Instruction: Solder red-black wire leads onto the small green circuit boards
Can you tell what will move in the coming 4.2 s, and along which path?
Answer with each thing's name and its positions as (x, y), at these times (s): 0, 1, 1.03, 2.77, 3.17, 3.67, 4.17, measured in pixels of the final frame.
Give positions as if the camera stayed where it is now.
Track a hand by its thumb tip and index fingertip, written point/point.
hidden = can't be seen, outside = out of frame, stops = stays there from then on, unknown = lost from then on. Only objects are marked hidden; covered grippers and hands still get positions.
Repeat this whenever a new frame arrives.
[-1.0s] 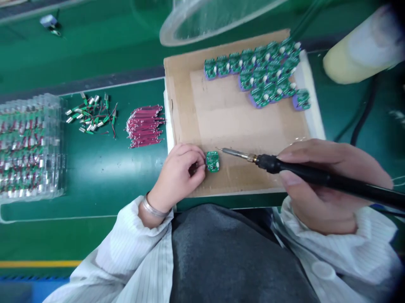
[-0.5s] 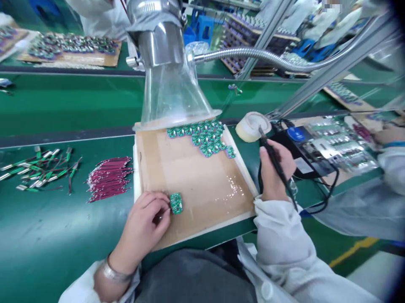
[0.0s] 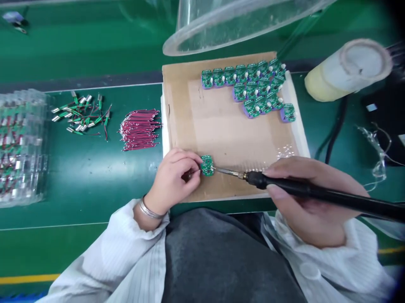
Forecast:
black soldering iron: (297, 189) (271, 216) (270, 215) hidden (267, 217) (264, 214) (267, 221)
right hand: (261, 185)/(265, 179) (241, 201)/(244, 204) (240, 200)/(243, 204) unknown

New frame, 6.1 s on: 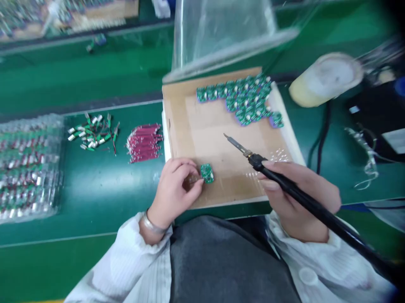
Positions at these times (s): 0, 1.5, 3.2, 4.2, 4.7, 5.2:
black soldering iron: (288, 185) (283, 169) hidden (260, 183) (260, 184) (263, 181)
small USB connector with red-black leads: hidden hidden (194, 176) (213, 180) (214, 183) (215, 186)
left hand: (201, 178)/(197, 177) (114, 141)/(114, 132) (193, 180)/(193, 186) (214, 186)/(214, 194) (215, 188)/(214, 194) (217, 191)/(218, 197)
right hand: (265, 174)/(269, 162) (259, 161)/(259, 155) unknown

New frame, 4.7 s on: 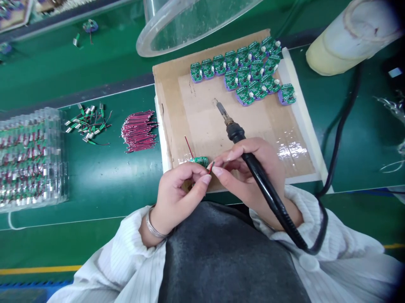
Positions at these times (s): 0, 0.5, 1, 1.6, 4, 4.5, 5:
black soldering iron: (256, 170) (260, 166) (255, 174) (254, 173) hidden (271, 178) (279, 180)
small USB connector with red-black leads: (206, 171) (207, 174) (206, 174) (208, 174) (196, 165) stops
left hand: (208, 176)/(207, 183) (211, 180)/(211, 185) (209, 178)/(212, 182) (209, 176)/(210, 181) (201, 164)/(201, 170) stops

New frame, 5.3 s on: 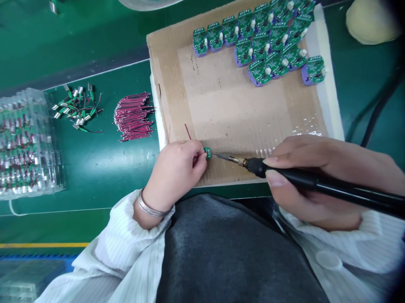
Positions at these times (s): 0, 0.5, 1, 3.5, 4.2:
black soldering iron: (302, 178) (303, 178) (296, 179) hidden (291, 178)

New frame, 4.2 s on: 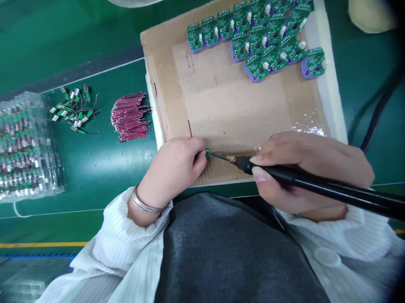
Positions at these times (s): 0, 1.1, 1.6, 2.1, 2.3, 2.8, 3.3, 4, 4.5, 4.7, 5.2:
black soldering iron: (288, 176) (311, 186) (322, 169) (332, 153) (342, 153) (367, 153) (360, 154) (366, 130) (349, 150) (260, 155) (242, 150)
green circuit board on purple base: (207, 153) (208, 152) (207, 153) (191, 165) (134, 128) outside stops
red-black wire lead: (190, 129) (190, 128) (190, 129) (173, 139) hidden hidden hidden hidden hidden hidden hidden
small USB connector with red-black leads: hidden hidden hidden (184, 164) (143, 120) outside stops
green circuit board on purple base: (195, 37) (195, 37) (195, 37) (195, 37) (195, 37) (195, 37) (195, 37) (193, 116) (192, 149) (195, 145) (195, 142)
green circuit board on purple base: (210, 31) (210, 31) (210, 31) (210, 31) (210, 31) (210, 31) (210, 31) (210, 101) (209, 142) (206, 142) (217, 138)
left hand: (201, 153)/(197, 163) (201, 152)/(197, 164) (201, 153)/(196, 164) (181, 168)/(187, 171) (123, 120)/(140, 123) (106, 54)/(109, 47) (176, 91)/(166, 107) (219, 63)/(214, 24) (203, 159)/(206, 124) (199, 154)/(203, 131) (132, 132)/(136, 136)
right hand: (255, 168)/(257, 173) (273, 175)/(269, 173) unknown

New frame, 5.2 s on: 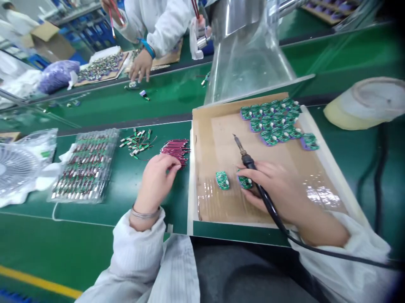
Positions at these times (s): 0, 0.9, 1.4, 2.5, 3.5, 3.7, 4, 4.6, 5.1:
black soldering iron: (263, 194) (265, 195) (264, 197) (255, 190) (279, 202) (273, 201) (274, 201) (273, 201) (270, 201)
red-black wire lead: hidden (174, 167) (173, 165) (219, 185) stops
left hand: (179, 164)/(181, 167) (173, 169)/(173, 172) (171, 164)/(173, 166) (215, 186)/(216, 186) (214, 184)/(215, 189) stops
right hand: (246, 187)/(239, 176) (245, 188)/(237, 180) (243, 187)/(235, 179) (231, 181)/(225, 174) (261, 200)/(257, 192) (258, 199)/(252, 193) stops

